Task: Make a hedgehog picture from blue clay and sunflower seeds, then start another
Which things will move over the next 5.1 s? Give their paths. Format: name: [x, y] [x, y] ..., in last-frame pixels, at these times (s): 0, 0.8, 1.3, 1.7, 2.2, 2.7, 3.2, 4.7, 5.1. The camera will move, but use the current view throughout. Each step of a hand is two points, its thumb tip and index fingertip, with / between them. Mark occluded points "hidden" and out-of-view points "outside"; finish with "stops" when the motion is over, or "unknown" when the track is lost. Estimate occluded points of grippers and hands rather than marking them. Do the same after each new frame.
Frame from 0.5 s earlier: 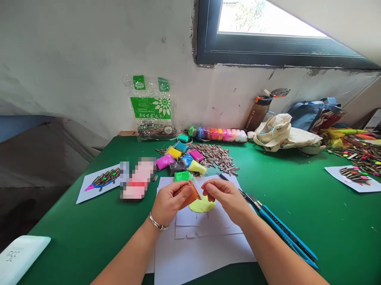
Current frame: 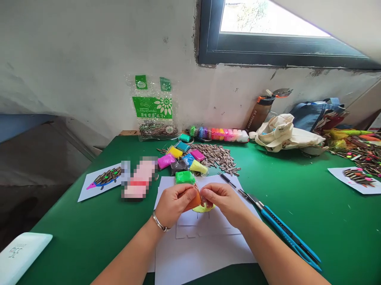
left hand: [196, 191]/[198, 191] [208, 213]/[202, 182] [209, 210]/[203, 184] [208, 211]/[203, 185] [209, 213]/[203, 185] [202, 200]/[204, 186] [202, 202]/[204, 187] [204, 205]/[203, 187] [204, 208]/[204, 190]
right hand: [202, 192]/[202, 200] [203, 193]/[207, 205] [206, 188]/[205, 203] [203, 193]/[206, 204] [202, 193]/[205, 203] [202, 194]/[200, 205] [203, 194]/[203, 208] [203, 201]/[201, 210] [206, 204]/[203, 211]

